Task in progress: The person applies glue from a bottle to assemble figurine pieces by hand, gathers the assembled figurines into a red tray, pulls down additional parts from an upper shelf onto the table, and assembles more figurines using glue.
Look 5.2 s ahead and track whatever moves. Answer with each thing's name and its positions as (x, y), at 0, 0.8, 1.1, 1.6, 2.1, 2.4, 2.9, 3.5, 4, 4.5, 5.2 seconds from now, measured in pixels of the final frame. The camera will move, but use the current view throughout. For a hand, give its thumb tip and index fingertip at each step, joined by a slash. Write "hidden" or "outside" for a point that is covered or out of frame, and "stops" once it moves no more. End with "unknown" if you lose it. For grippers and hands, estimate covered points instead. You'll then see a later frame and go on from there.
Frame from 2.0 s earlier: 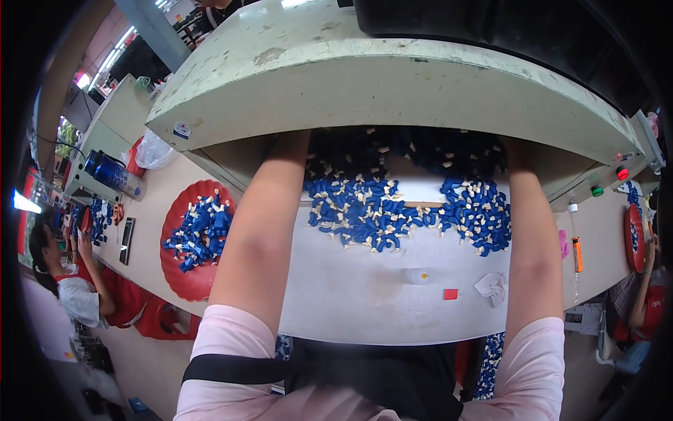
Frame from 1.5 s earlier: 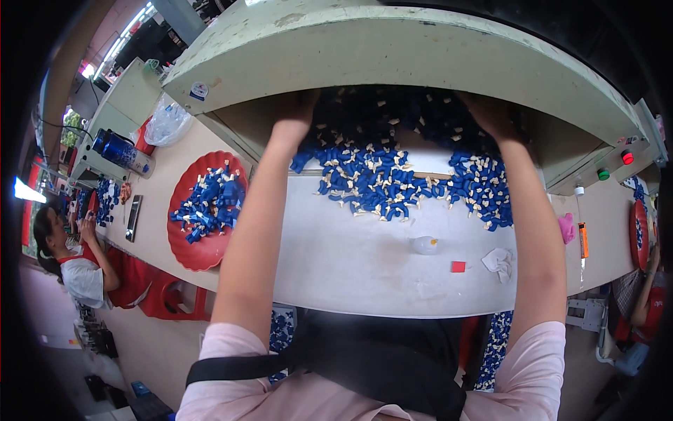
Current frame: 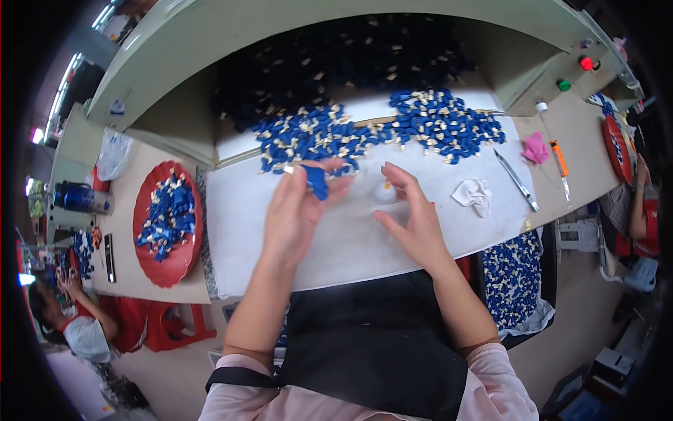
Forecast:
blue figurine body with cream neck: (316, 181) (379, 240) (385, 259) (382, 259) (382, 259) (381, 259) (378, 255) (374, 247) (379, 253) hidden hidden
translucent glue bottle with yellow nozzle: (386, 192) (456, 254) (462, 266) (426, 295) (424, 295) (424, 296) (422, 295) (418, 296) (421, 295) stops
left hand: (297, 166)/(322, 164) (362, 234)/(382, 220) (370, 250)/(390, 236) (367, 251)/(384, 236) (367, 251)/(384, 236) (367, 252)/(383, 236) (364, 249)/(379, 233) (362, 245)/(375, 226) (367, 246)/(387, 232) unknown
right hand: (383, 211)/(392, 170) (446, 266)/(464, 236) (457, 288)/(481, 252) (403, 314)/(438, 289) (401, 312)/(434, 291) (401, 310)/(435, 290) (400, 309)/(432, 290) (396, 311)/(426, 290) (400, 311)/(428, 286) stops

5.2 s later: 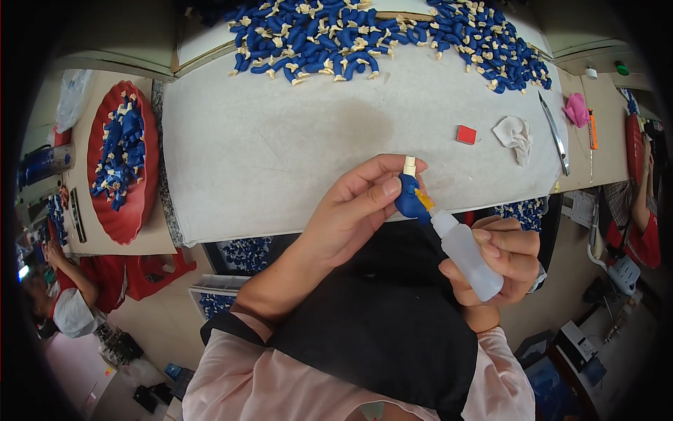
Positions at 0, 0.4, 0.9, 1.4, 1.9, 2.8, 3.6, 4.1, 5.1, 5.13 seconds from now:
blue figurine body with cream neck: hidden (371, 156) (364, 174) (410, 182) (415, 194) (409, 200) (413, 205) (409, 206) (387, 196) (387, 199)
translucent glue bottle with yellow nozzle: (467, 257) (531, 168) (481, 120) (511, 217) (496, 228) (453, 269) (440, 277) (451, 273) (465, 235) (470, 233)
blue figurine arm with cream hand: hidden hidden hidden (444, 186) (430, 192) (409, 211) (405, 210) (395, 209) hidden hidden
right hand: (432, 270)/(484, 250) (515, 169)/(544, 160) (499, 113)/(491, 94) (447, 195)/(467, 190) (438, 203)/(457, 200) (424, 223)/(427, 213) (411, 237)/(433, 230) (414, 238)/(438, 228) (445, 237)/(461, 209) (451, 237)/(466, 207)

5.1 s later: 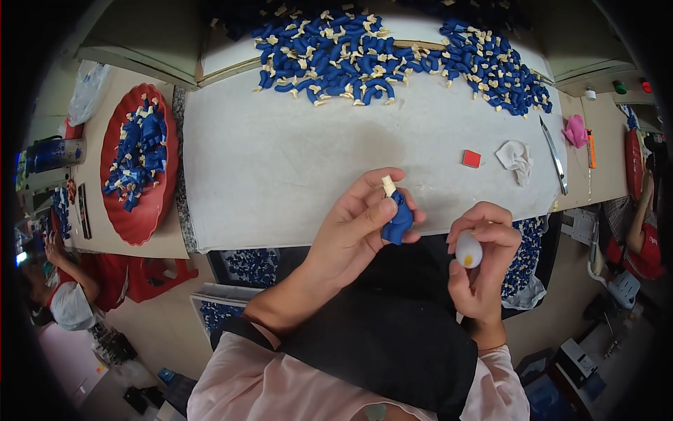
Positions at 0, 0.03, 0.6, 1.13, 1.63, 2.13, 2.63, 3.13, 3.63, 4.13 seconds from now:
blue figurine body with cream neck: (397, 215) (398, 218) (407, 222) (407, 225) (409, 223) (405, 218) (405, 211) (405, 212) (382, 201) (381, 198)
translucent glue bottle with yellow nozzle: (468, 250) (472, 249) (485, 274) (468, 275) (466, 275) (463, 274) (462, 274) (470, 269) (444, 100) (468, 129)
left hand: (385, 198)/(403, 176) (384, 201)/(405, 178) (392, 208)/(419, 187) (394, 211)/(421, 192) (397, 209)/(418, 187) (398, 209)/(409, 183) (399, 212)/(408, 188) (399, 212)/(404, 185) (362, 190)/(381, 167) (364, 189)/(382, 165)
right hand: (449, 253)/(464, 227) (455, 253)/(469, 225) (452, 292)/(501, 263) (431, 291)/(481, 266) (430, 285)/(479, 267) (430, 281)/(475, 265) (427, 289)/(472, 264) (434, 281)/(480, 258) (423, 101)/(426, 79) (438, 121)/(439, 113)

